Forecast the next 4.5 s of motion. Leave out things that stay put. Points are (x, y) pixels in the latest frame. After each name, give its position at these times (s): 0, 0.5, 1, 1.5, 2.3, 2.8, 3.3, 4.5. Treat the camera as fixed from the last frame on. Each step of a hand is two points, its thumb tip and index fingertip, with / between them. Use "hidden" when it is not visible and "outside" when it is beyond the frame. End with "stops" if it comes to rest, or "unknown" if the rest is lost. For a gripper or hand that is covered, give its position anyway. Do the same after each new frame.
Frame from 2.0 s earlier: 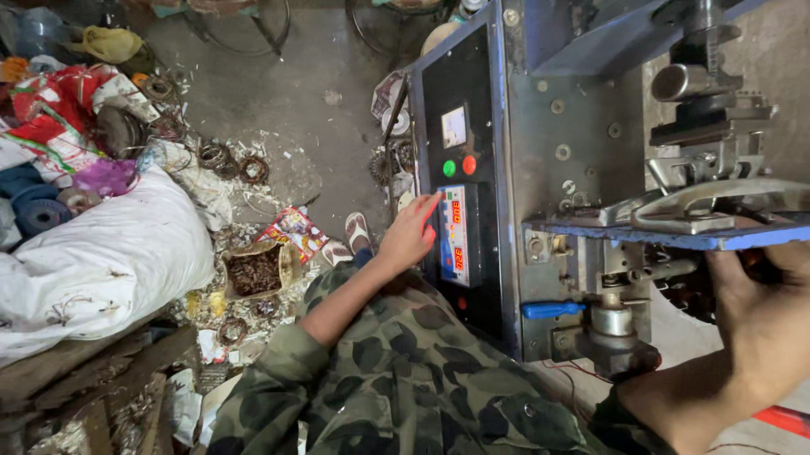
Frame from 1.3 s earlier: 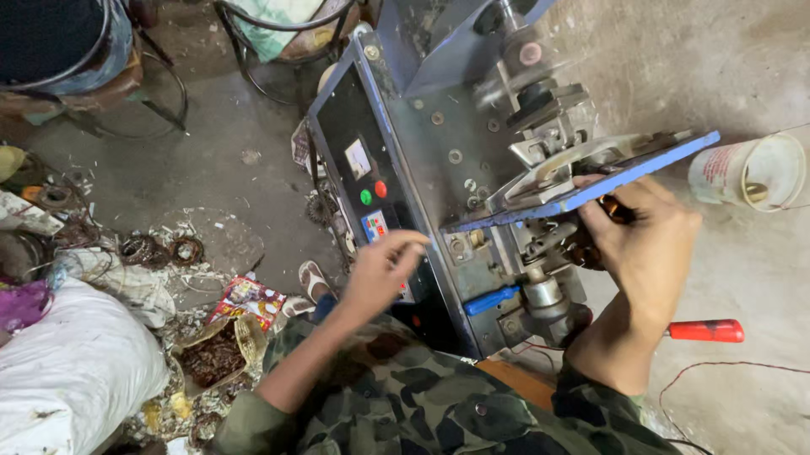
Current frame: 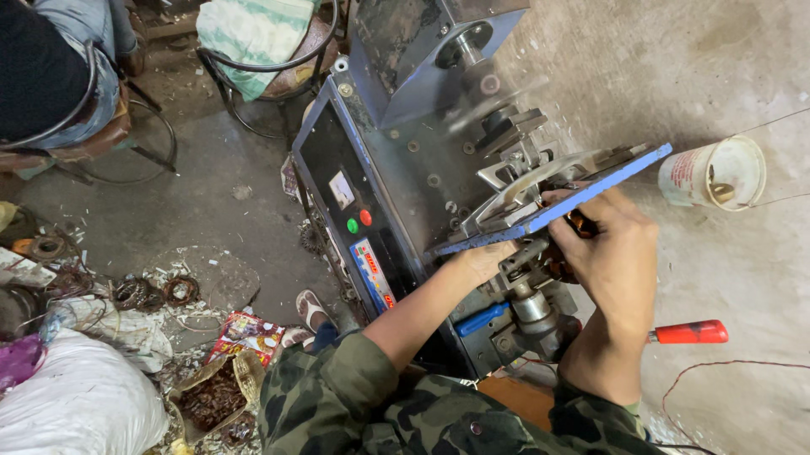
round motor stator with copper windings: (567, 243) (568, 243) (568, 246) (570, 244) (569, 245) (565, 253) (574, 251) (584, 248)
left hand: (510, 233)/(525, 207) (514, 239)/(526, 213) (522, 221)/(540, 207) (542, 226)/(551, 211) (519, 229)/(534, 207) (515, 247)/(542, 217) (548, 233)/(557, 223) (557, 230)/(564, 210)
right hand: (555, 215)/(554, 190) (555, 217)/(557, 193) (550, 223)/(551, 191) (552, 222)/(561, 192) (555, 220)/(556, 197) (547, 231)/(553, 205) (553, 230)/(558, 199) (566, 225)/(576, 192)

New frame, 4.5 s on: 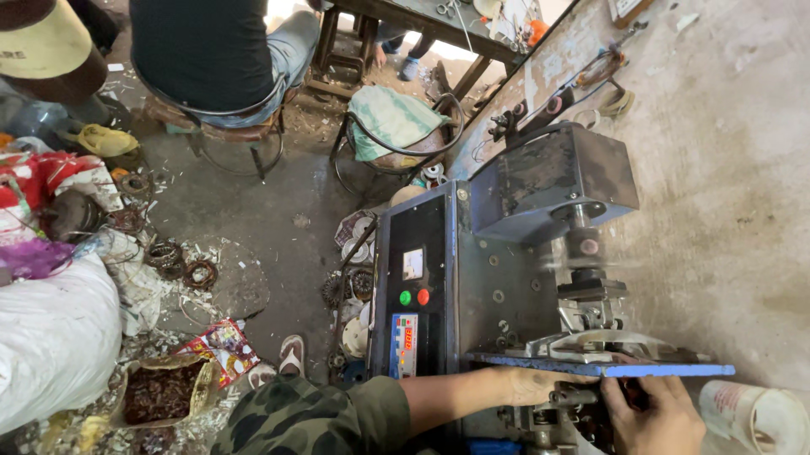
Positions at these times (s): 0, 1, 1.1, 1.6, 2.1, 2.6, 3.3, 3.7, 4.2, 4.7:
left hand: (587, 381)/(595, 367) (592, 377)/(600, 364) (591, 375)/(599, 361) (597, 377)/(605, 364) (592, 379)/(602, 364) (590, 373)/(604, 360) (561, 375)/(597, 369) (582, 378)/(594, 367) stops

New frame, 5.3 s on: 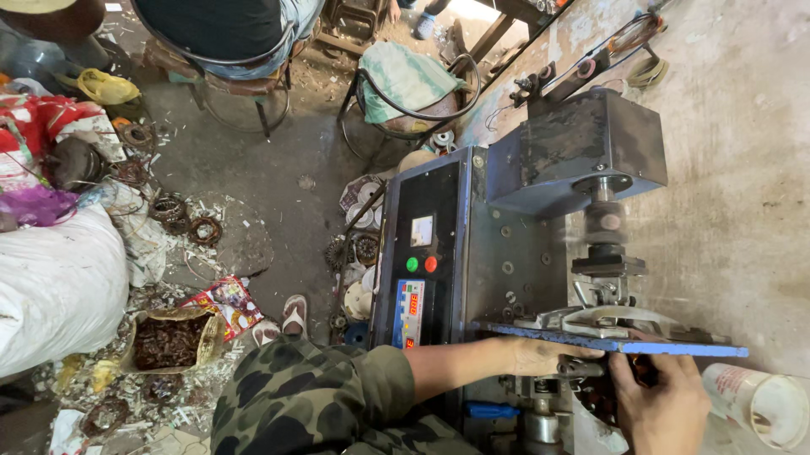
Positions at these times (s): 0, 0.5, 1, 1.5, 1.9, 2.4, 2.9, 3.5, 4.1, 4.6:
round motor stator with copper windings: (610, 384) (614, 382) (628, 379) (651, 374) (638, 366) (621, 360) (619, 362) (624, 373) (619, 362) (613, 381)
left hand: (592, 356)/(600, 346) (585, 352)/(595, 344) (565, 398)/(580, 368) (522, 275)/(528, 278) (543, 236)/(549, 235) (560, 241)/(567, 235) (607, 241)/(601, 175) (561, 398)/(580, 333) (587, 375)/(593, 324) (584, 393)/(604, 352)
right hand: (617, 352)/(636, 335) (626, 350)/(641, 326) (637, 352)/(649, 332) (634, 353)/(645, 335) (626, 349)/(641, 330) (619, 339)/(638, 320) (621, 336)/(640, 328) (626, 344)/(647, 328) (633, 342)/(651, 325) (618, 378)/(650, 374)

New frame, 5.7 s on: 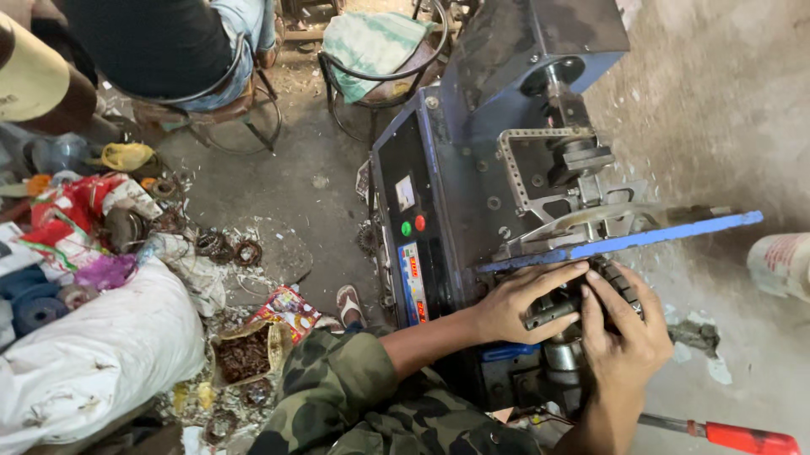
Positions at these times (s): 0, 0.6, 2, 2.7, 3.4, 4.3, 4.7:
round motor stator with copper windings: (595, 301) (634, 308) (621, 297) (616, 298) (622, 293) (629, 291) (638, 296)
left hand: (568, 318)/(580, 266) (575, 264)/(603, 257) (583, 258)/(609, 245) (544, 306)/(564, 304) (415, 242)/(414, 231) (573, 287)/(590, 271) (606, 272)/(627, 256)
right hand: (589, 286)/(599, 270) (642, 298)/(659, 281) (615, 265)/(633, 257) (614, 260)/(633, 241) (616, 263)/(633, 235) (615, 262)/(627, 233) (616, 261)/(631, 239)

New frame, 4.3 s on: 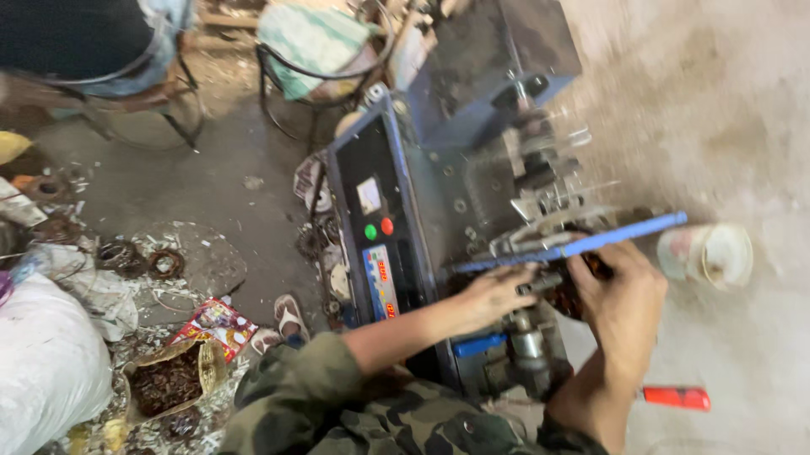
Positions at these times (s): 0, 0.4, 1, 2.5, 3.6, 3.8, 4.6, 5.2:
round motor stator with copper windings: (576, 281) (579, 286) (580, 287) (588, 276) stops
left hand: (524, 281)/(536, 267) (547, 268)/(561, 255) (536, 273)/(564, 261) (568, 257)/(581, 239) (566, 257)/(582, 240) (564, 257)/(580, 242) (565, 260)/(580, 239) (570, 262)/(586, 238)

